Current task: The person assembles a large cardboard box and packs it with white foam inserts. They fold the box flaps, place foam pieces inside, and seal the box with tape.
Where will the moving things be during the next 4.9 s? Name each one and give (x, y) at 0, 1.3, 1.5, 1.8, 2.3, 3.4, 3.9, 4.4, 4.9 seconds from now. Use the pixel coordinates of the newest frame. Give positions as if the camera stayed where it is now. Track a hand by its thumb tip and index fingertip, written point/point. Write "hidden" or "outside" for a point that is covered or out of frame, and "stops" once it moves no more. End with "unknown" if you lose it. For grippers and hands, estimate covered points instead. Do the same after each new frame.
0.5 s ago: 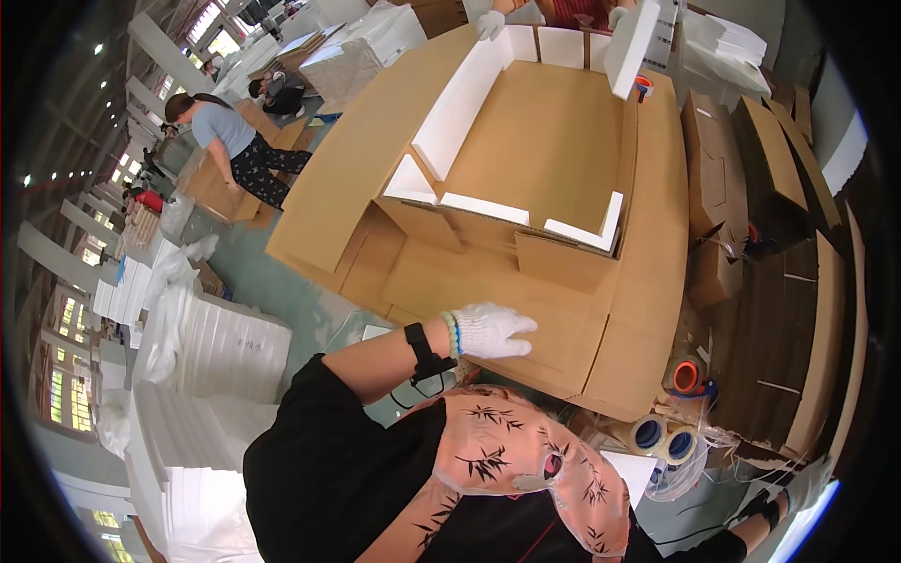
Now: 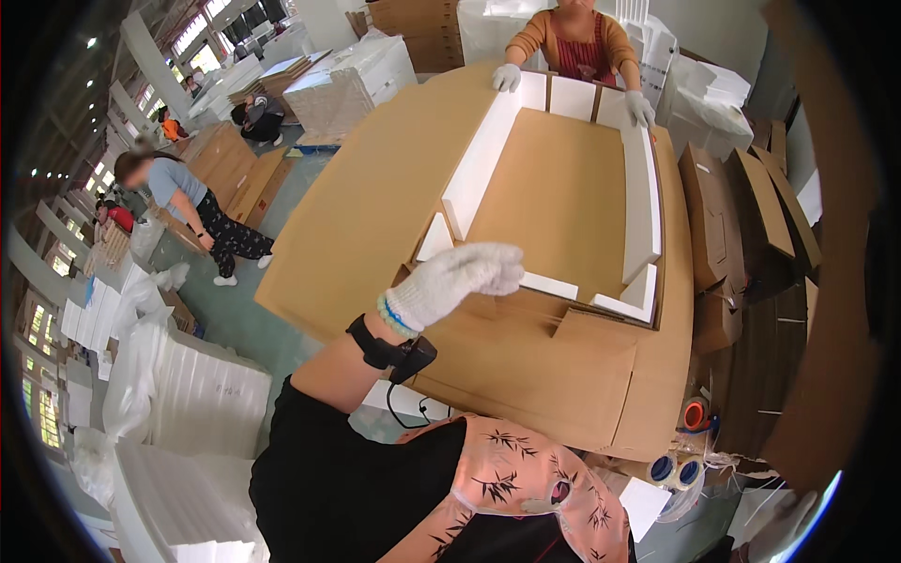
cardboard strip with folded ends: (838, 310) (544, 181) (556, 239) (556, 274) (545, 264) (517, 269) stops
large white foam sheet: hidden hidden hidden hidden (134, 544) (157, 544) (519, 177) (542, 139) (526, 161)
left hand: (487, 263)/(511, 256) (410, 156)/(408, 133) (461, 176)/(465, 167) (491, 251)/(480, 245) (368, 329)/(340, 295) (232, 529)/(211, 515) (411, 405)/(412, 373) (459, 299)/(456, 273) (462, 295)/(468, 269)
right hand: (806, 486)/(804, 488) (690, 253)/(707, 237) (694, 282)/(714, 247) (635, 300)/(637, 301) (626, 274)/(633, 292) (181, 439)/(189, 452) (664, 274)/(645, 256) (638, 282)/(631, 246) (602, 299)/(565, 276)

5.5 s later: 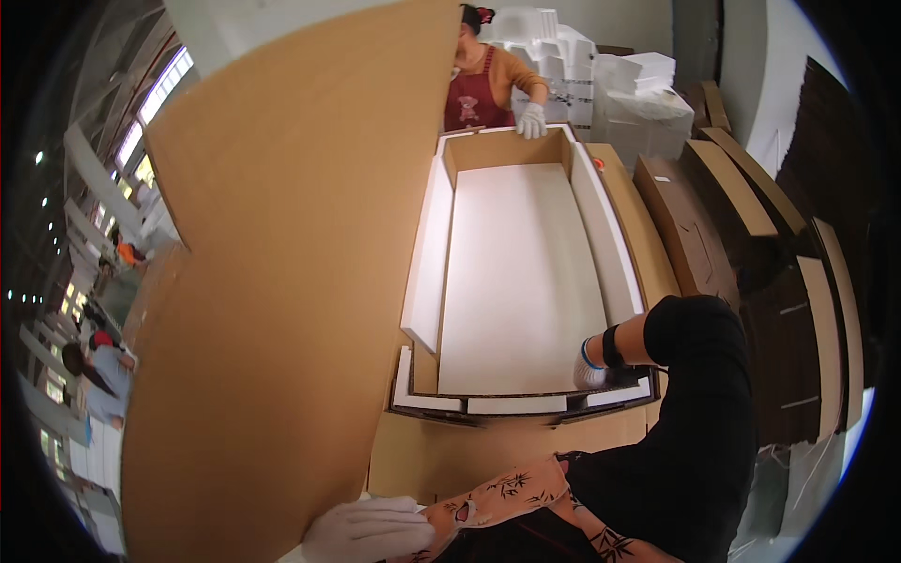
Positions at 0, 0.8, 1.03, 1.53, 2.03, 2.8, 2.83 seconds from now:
large printed cardboard box: (436, 281) (528, 338) (518, 339) (341, 345) (226, 396) stops
flat cardboard box blank: hidden (324, 346) (324, 346) (324, 346) (324, 346) (371, 403) (373, 401)
left hand: outside/(422, 534) (322, 478)/(314, 472) (358, 482)/(344, 474) (348, 505)/(338, 491) (347, 540)/(346, 534) (336, 516)/(334, 506) (333, 511)/(332, 503)
right hand: (597, 389)/(592, 391) (629, 426)/(636, 396) (582, 489)/(587, 465) (429, 508)/(414, 483) (407, 495)/(390, 463) (398, 478)/(391, 471) (400, 471)/(396, 466)

